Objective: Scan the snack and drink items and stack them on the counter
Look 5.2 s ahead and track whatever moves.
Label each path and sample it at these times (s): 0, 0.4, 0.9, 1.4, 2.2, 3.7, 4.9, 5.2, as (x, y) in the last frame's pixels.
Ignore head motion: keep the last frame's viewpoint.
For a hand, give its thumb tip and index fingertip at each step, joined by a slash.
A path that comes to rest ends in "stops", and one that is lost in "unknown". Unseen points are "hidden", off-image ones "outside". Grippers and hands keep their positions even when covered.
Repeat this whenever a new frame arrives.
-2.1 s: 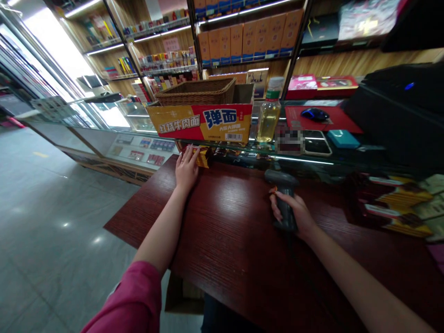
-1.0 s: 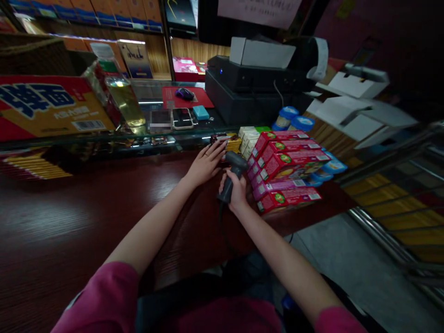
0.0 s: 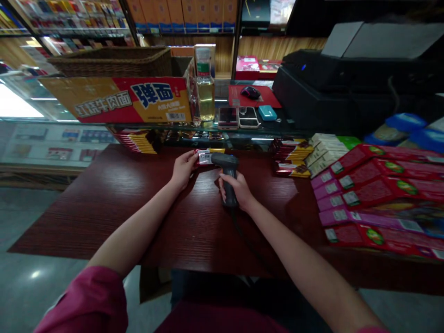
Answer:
black handheld barcode scanner: (228, 175) (229, 176) (229, 177) (228, 176) (256, 178) (221, 168) (205, 171) (172, 172)
yellow and maroon snack packet: (210, 156) (211, 156) (156, 161) (138, 162) stops
yellow and maroon snack packet: hidden hidden hidden hidden hidden (205, 154) (131, 160) (137, 161)
left hand: (199, 154)/(201, 152) (200, 157)/(201, 153) (137, 166)/(145, 160) (144, 174)/(148, 162) (173, 172)/(177, 157) (195, 149)/(198, 153) (114, 164)/(122, 158) (119, 168)/(129, 159)
right hand: (218, 174)/(221, 175) (219, 175)/(222, 177) (220, 177)/(223, 177) (219, 177)/(222, 177) (250, 178)/(248, 175) (213, 167)/(216, 170) (196, 170)/(199, 172) (162, 172)/(169, 174)

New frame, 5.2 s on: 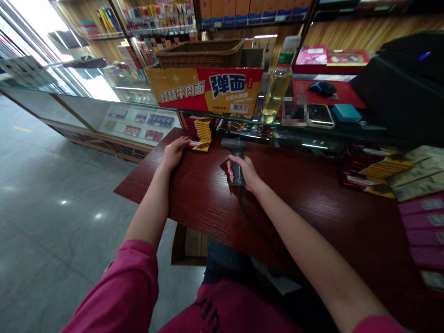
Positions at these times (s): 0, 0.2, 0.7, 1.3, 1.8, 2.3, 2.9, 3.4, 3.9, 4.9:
black handheld barcode scanner: (236, 158) (240, 158) (241, 159) (351, 184) (382, 199) (295, 175) (285, 173) (292, 173) (264, 166) (241, 159)
yellow and maroon snack packet: hidden hidden hidden (394, 189) (374, 184) (266, 153) (264, 154) (249, 154) (198, 141) (198, 142)
left hand: (185, 147)/(192, 140) (189, 150)/(197, 144) (189, 150)/(197, 138) (302, 175)/(317, 164) (332, 182)/(341, 176) (253, 147)/(252, 152) (252, 151)/(256, 146) (236, 155)/(240, 150) (185, 143)/(190, 140) (193, 154)/(199, 142)
right hand: (228, 156)/(231, 159) (231, 155)/(233, 158) (234, 156)/(235, 159) (347, 176)/(342, 179) (375, 190)/(372, 193) (287, 174)/(284, 176) (276, 168)/(273, 173) (286, 169)/(280, 172) (257, 163)/(256, 166) (236, 154)/(237, 158)

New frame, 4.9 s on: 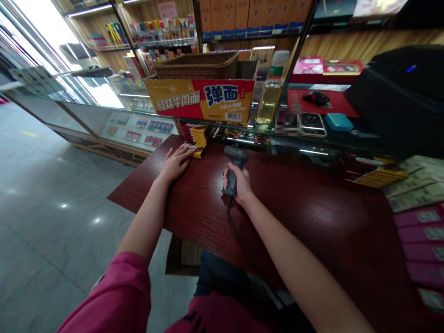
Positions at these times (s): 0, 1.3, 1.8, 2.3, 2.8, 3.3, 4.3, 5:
black handheld barcode scanner: (234, 167) (423, 204) (314, 200) (321, 200) (313, 202) (269, 189) (260, 186) (371, 198)
yellow and maroon snack packet: hidden (387, 165) (295, 165) (293, 170) (259, 167) (194, 147) stops
left hand: (189, 160)/(195, 149) (360, 169)/(368, 166) (286, 160)/(282, 163) (286, 161)/(285, 163) (246, 172)/(251, 166) (182, 151)/(187, 146) (192, 160)/(196, 146) (293, 181)/(311, 165)
right hand: (228, 162)/(230, 166) (413, 194)/(402, 196) (309, 197)/(301, 197) (313, 195)/(307, 197) (306, 198)/(300, 198) (261, 185)/(259, 187) (253, 181)/(250, 184) (367, 190)/(357, 193)

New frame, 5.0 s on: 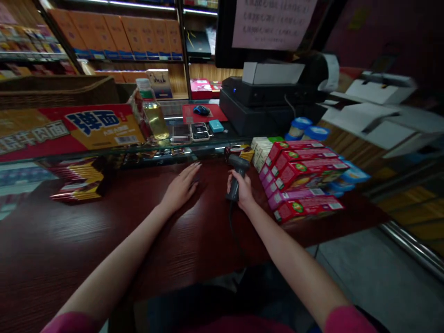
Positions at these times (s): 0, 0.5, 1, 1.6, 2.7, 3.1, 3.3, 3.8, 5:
black handheld barcode scanner: (237, 174) (248, 174) (221, 189) (220, 190) (153, 197) (153, 198) (154, 197) (174, 193) (246, 181)
yellow and maroon snack packet: hidden (240, 150) (207, 169) (205, 169) (63, 189) (77, 188) stops
left hand: (195, 182)/(201, 165) (233, 157)/(237, 153) (196, 169)/(199, 168) (193, 169)/(197, 166) (41, 203)/(53, 193) (49, 208)/(59, 187) (64, 210)/(82, 188) (75, 209)/(87, 185) (218, 156)/(219, 154)
right hand: (231, 170)/(232, 173) (242, 168)/(243, 172) (212, 188)/(215, 188) (210, 189)/(213, 191) (144, 197)/(151, 199) (143, 198)/(150, 199) (144, 198)/(151, 200) (165, 192)/(170, 193) (239, 181)/(240, 180)

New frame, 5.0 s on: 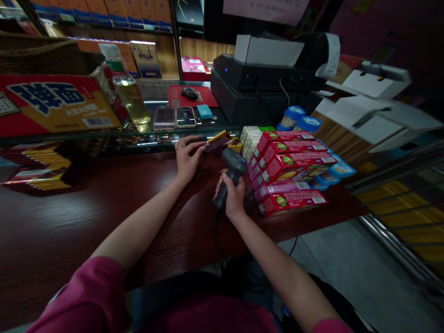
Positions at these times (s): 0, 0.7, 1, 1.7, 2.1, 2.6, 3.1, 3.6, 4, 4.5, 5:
black handheld barcode scanner: (230, 174) (221, 179) (211, 184) (211, 186) (179, 189) (164, 189) (190, 171) (243, 172) (238, 169) (241, 172) (221, 181)
yellow and maroon snack packet: (217, 142) (208, 139) (198, 155) (151, 155) (34, 175) stops
yellow and maroon snack packet: hidden hidden hidden hidden hidden hidden hidden (231, 142) (231, 142) (226, 145) (198, 165)
left hand: (203, 145)/(205, 143) (195, 142)/(195, 139) (186, 155)/(187, 154) (132, 165)/(136, 158) outside/(10, 179) (5, 194)/(20, 174) (32, 192)/(39, 171) (219, 159)/(228, 145) (222, 153)/(232, 143) (224, 155)/(230, 153) (188, 163)/(190, 162)
right hand: (223, 173)/(225, 173) (212, 180)/(214, 179) (203, 185)/(206, 183) (202, 186)/(205, 185) (169, 189)/(173, 188) (154, 189)/(158, 189) (180, 172)/(182, 170) (237, 167)/(238, 170) (231, 164)/(233, 167) (235, 169)/(237, 169) (214, 184)/(215, 181)

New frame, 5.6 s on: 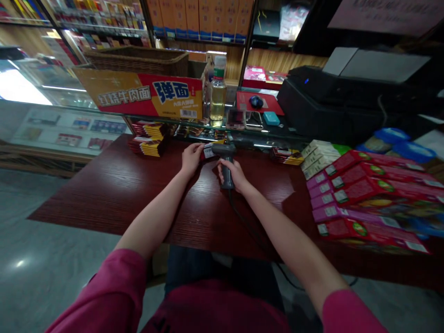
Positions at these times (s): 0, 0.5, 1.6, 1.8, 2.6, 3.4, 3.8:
black handheld barcode scanner: (225, 162) (229, 162) (227, 163) (227, 162) (300, 175) (305, 176) (274, 180)
yellow and maroon snack packet: (212, 150) (209, 148) (144, 139) stops
yellow and maroon snack packet: hidden hidden hidden hidden (297, 150) (293, 161) (237, 161)
left hand: (204, 146)/(205, 145) (201, 147)/(203, 145) (129, 153)/(134, 134) (137, 157)/(148, 142) (267, 172)/(283, 165) (275, 169)/(283, 164) (226, 160)/(225, 157)
right hand: (218, 160)/(221, 164) (223, 160)/(224, 164) (221, 160)/(221, 163) (221, 160)/(222, 164) (291, 171)/(294, 172) (299, 171)/(299, 172) (268, 178)/(264, 177)

